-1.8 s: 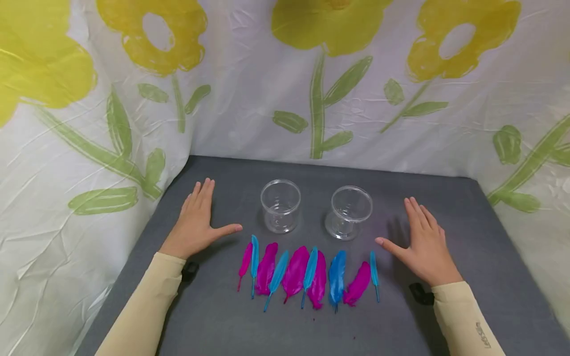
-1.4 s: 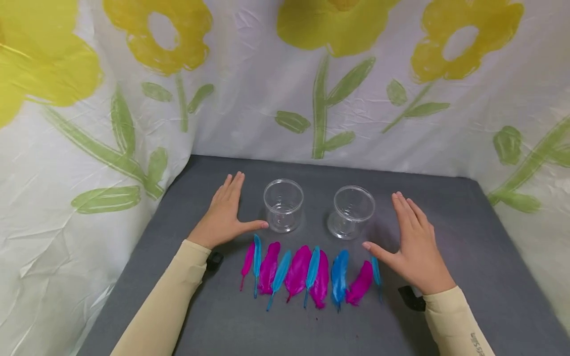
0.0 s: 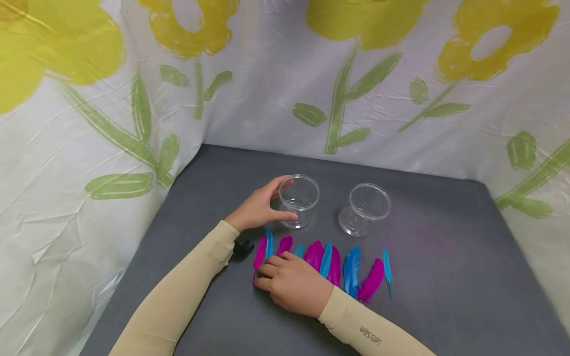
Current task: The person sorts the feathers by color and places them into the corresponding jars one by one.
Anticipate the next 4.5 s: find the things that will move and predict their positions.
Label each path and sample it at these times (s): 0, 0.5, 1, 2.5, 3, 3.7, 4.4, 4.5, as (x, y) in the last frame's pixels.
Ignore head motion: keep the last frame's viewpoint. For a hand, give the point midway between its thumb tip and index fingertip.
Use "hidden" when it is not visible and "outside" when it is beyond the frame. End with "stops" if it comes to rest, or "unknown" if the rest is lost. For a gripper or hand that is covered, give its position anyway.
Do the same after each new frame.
small narrow blue feather: (269, 244) (270, 241) (270, 240) (306, 212) (304, 195) hidden hidden hidden
broad ragged magenta feather: (284, 246) (285, 245) (285, 244) (306, 228) (308, 204) (302, 213) (297, 220) (296, 222)
right hand: (256, 285) (257, 283) (260, 280) (310, 217) (307, 193) (304, 202) stops

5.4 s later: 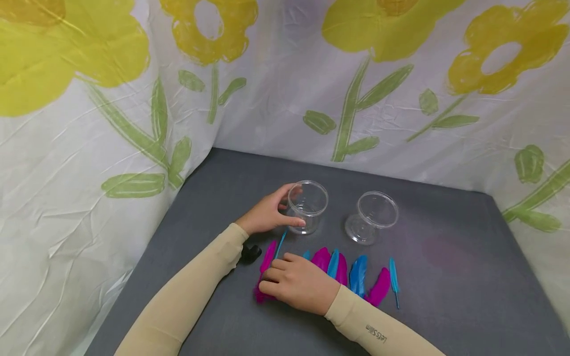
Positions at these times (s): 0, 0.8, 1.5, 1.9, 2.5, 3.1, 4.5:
small narrow blue feather: (281, 243) (270, 246) (277, 243) (272, 256) (264, 277) (299, 239) (303, 211)
broad ragged magenta feather: (262, 294) (273, 289) stops
right hand: (265, 284) (265, 272) (263, 272) (268, 269) (265, 265) (286, 242) (300, 203)

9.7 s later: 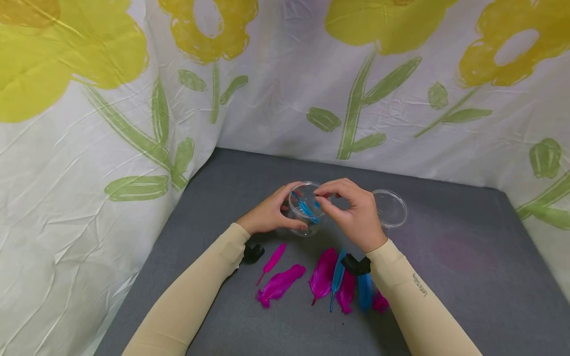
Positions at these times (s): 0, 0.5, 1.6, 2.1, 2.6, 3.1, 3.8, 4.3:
slender blue feather: (317, 204) (311, 211) (314, 219) stops
slender blue feather: (338, 272) (338, 272) (338, 272) (356, 271) (354, 270) (353, 268) (359, 268) (365, 263)
right hand: (312, 197) (309, 200) (326, 281) (324, 305) (323, 309) (328, 305) (326, 301) (326, 294)

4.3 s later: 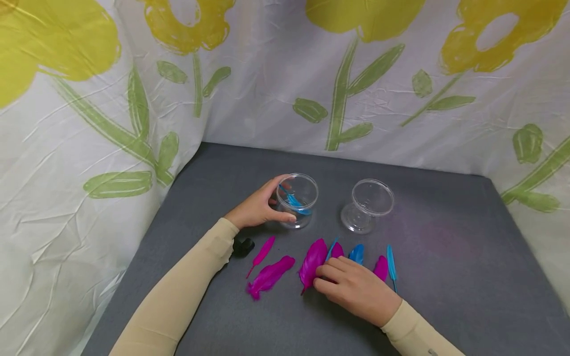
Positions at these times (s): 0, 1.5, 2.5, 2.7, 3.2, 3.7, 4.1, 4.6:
slender blue feather: (331, 249) (326, 210) (304, 188) (303, 189) (299, 192) (297, 201) stops
right hand: (313, 285) (322, 201) (303, 175) (300, 178) (294, 182) (293, 186) (295, 197) (328, 242)

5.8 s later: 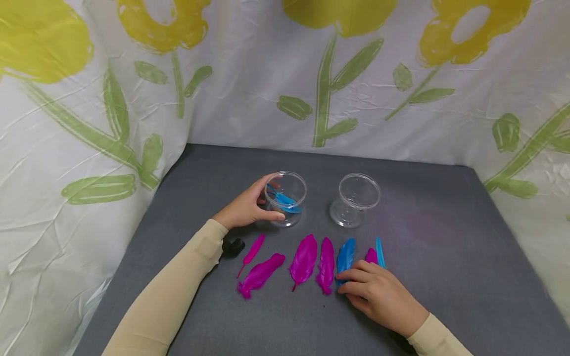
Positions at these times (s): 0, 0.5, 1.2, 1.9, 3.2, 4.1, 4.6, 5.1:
broad blue feather: (346, 257) (347, 251) (328, 233) (313, 207) (288, 192) (292, 210) stops
right hand: (337, 294) (337, 285) (326, 247) (316, 213) (285, 191) (292, 200) (338, 231) (379, 263)

